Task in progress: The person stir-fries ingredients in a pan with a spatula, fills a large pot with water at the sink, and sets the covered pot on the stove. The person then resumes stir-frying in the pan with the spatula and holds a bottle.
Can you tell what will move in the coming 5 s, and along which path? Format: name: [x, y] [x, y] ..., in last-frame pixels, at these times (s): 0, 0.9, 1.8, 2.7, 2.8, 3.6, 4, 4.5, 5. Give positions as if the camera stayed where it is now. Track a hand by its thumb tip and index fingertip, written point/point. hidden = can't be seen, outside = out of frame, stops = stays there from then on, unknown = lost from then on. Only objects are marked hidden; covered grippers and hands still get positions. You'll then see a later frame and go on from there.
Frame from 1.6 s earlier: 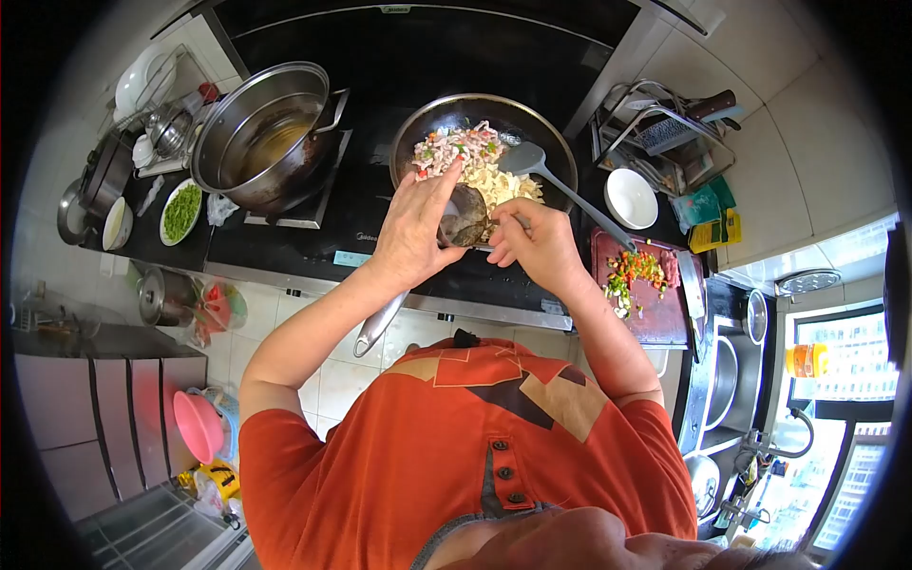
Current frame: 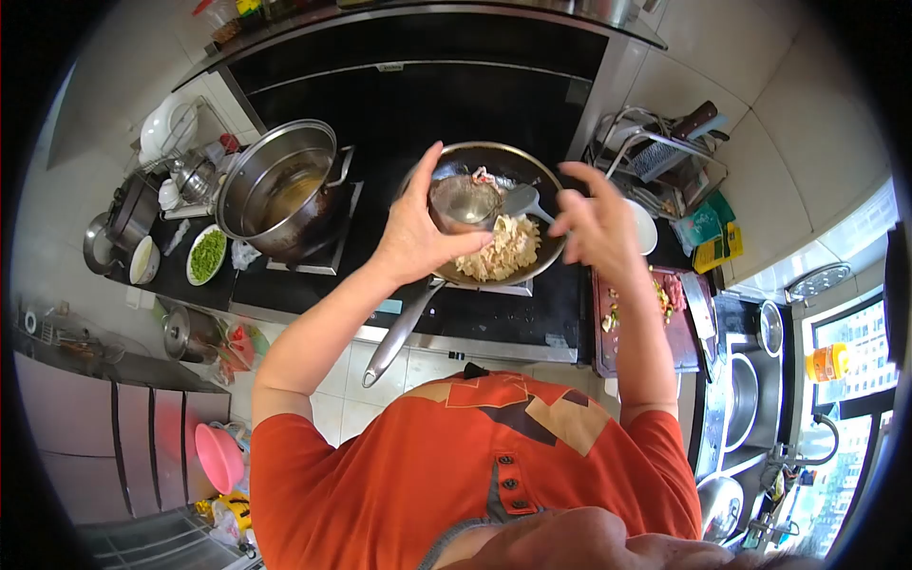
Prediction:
grey spatula: [536, 209] [552, 264] [524, 257] [506, 246] [527, 241] [526, 223] [496, 237] [484, 206] [500, 207]
left hand: [484, 237]/[439, 146] outside [399, 314]/[423, 324] [402, 320]/[427, 329] [401, 321]/[427, 330] [401, 322]/[426, 329] [401, 320]/[426, 328] [396, 318]/[421, 328] [391, 315]/[415, 325]
right hand: [559, 199]/[562, 182] [608, 288]/[589, 274] [582, 277]/[571, 268] [559, 271]/[549, 263] [580, 265]/[567, 255] [551, 232]/[556, 247] [561, 264]/[552, 246] [530, 236]/[526, 229] [555, 235]/[545, 221]

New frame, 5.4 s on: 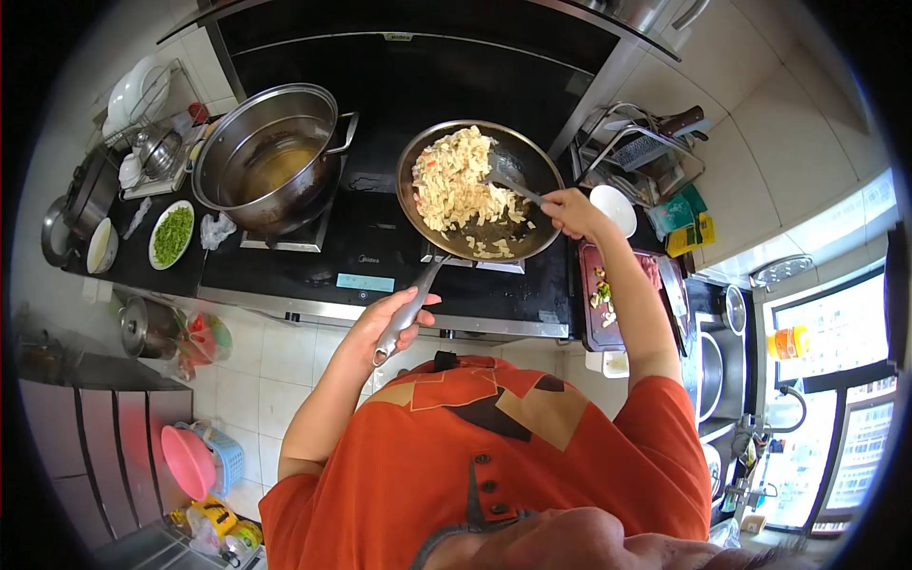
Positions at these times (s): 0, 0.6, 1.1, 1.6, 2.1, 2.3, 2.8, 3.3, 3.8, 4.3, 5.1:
grey spatula: [519, 190] [493, 163] [502, 245] [569, 192] [524, 186] [512, 151] [510, 232] [554, 225] [549, 182] [528, 161] [518, 209]
right hand: [549, 208]/[544, 206] [536, 179]/[527, 171] [568, 263]/[561, 257] [606, 202]/[604, 202] [573, 218]/[570, 206] [544, 179]/[542, 170] [578, 253]/[576, 248] [608, 229]/[600, 227] [583, 196]/[577, 199] [568, 190]/[563, 177] [563, 222]/[563, 217]

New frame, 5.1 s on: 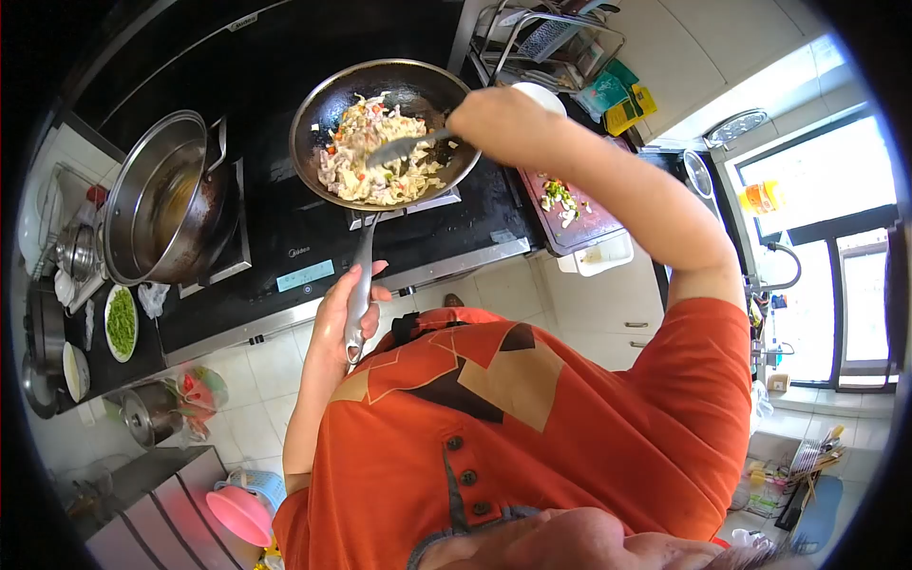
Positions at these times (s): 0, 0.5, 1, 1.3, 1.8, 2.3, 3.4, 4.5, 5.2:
grey spatula: [420, 141] [430, 137] [407, 97] [367, 155] [383, 112] [427, 153] [423, 94] [433, 142] [426, 114]
frying pan with long handle: [386, 135] [377, 139] [371, 140] [364, 144] [356, 151] [363, 145] [375, 138] [367, 138] [377, 138]
left hand: [354, 267]/[381, 269] [348, 272]/[375, 272] [346, 273]/[374, 272] [346, 273]/[374, 272] [344, 275]/[372, 275] [340, 276]/[368, 277] [338, 274]/[366, 275] stops
right hand: [477, 136]/[476, 131] [474, 137]/[475, 145] [443, 103]/[442, 101] [462, 147]/[452, 145] [440, 126]/[437, 119] [521, 163]/[510, 152] [483, 110]/[473, 100] [514, 141]/[504, 140] [469, 117]/[470, 124]

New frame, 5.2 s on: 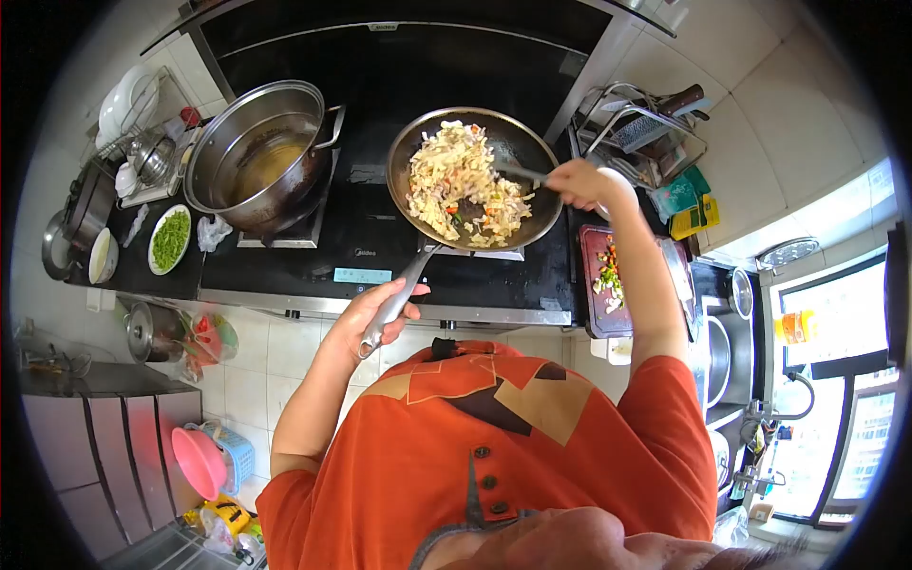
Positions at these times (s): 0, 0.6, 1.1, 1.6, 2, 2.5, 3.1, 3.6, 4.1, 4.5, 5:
grey spatula: [519, 172] [495, 153] [496, 228] [498, 151] [548, 226] [560, 173] [512, 138] [503, 207] [509, 146] [526, 205] [504, 235]
left hand: [400, 279]/[423, 291] [399, 280]/[423, 290] [397, 279]/[421, 291] [396, 279]/[421, 292] [394, 275]/[419, 280] [396, 276]/[421, 279] [395, 275]/[420, 280] [399, 279]/[422, 281] [396, 278]/[421, 283] [391, 275]/[417, 281] [406, 304]/[423, 311]
right hand: [555, 187]/[554, 193] [525, 167]/[521, 162] [565, 243]/[559, 237] [539, 176]/[537, 176] [603, 236]/[598, 231] [593, 187]/[596, 191] [550, 162]/[545, 154] [570, 235]/[562, 227] [550, 179]/[550, 177] [570, 240]/[568, 231] [530, 301]/[541, 276]

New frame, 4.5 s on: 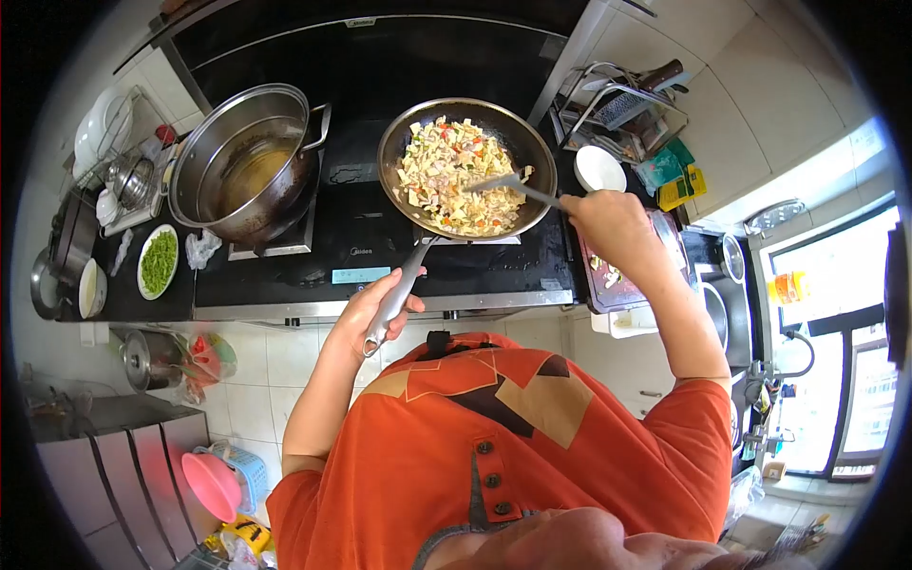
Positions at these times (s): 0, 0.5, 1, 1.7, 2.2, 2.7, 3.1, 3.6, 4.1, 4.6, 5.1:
grey spatula: [522, 188] [501, 220] [505, 230] stops
left hand: [397, 270]/[422, 273] [411, 298]/[428, 304] [537, 331]/[543, 338] [685, 344]/[682, 351] [728, 354]/[724, 362] [759, 351]/[753, 357] [780, 335]/[777, 336] stops
right hand: [571, 219]/[568, 210] [538, 282]/[546, 256] [645, 369]/[644, 370] [735, 428]/[739, 428] [736, 448]/[735, 448] [763, 418]/[761, 418] [770, 362]/[767, 367] [762, 359]/[758, 362] [761, 358]/[756, 362] [761, 358]/[757, 361] [770, 342]/[767, 344]

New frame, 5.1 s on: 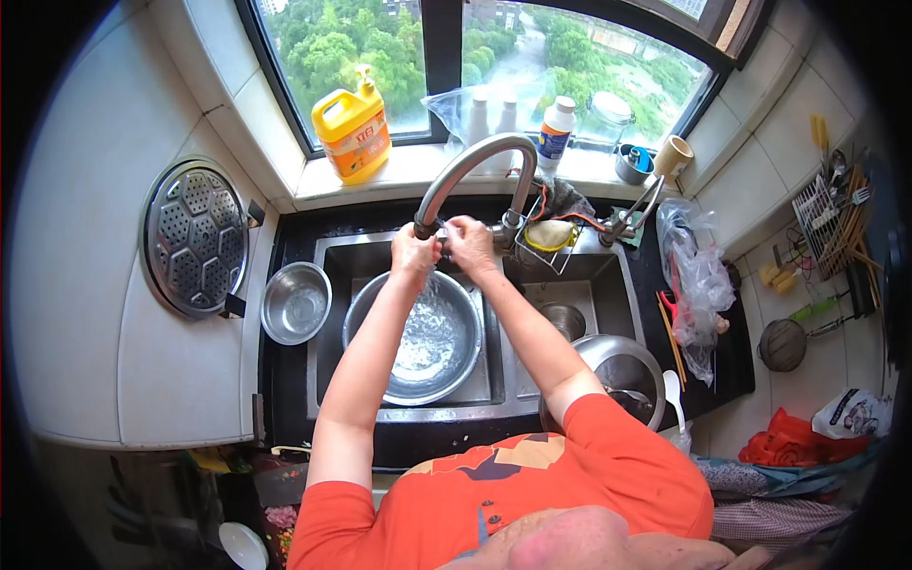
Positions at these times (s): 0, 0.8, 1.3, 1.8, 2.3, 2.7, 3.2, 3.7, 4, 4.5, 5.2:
left hand: [434, 227]/[430, 229] [424, 285]/[415, 248] [410, 399]/[406, 379] [424, 565]/[406, 552] outside outside outside outside unknown
right hand: [444, 228]/[446, 229] [459, 248]/[463, 239] [441, 307]/[448, 303] [420, 415]/[420, 396] outside outside outside outside unknown

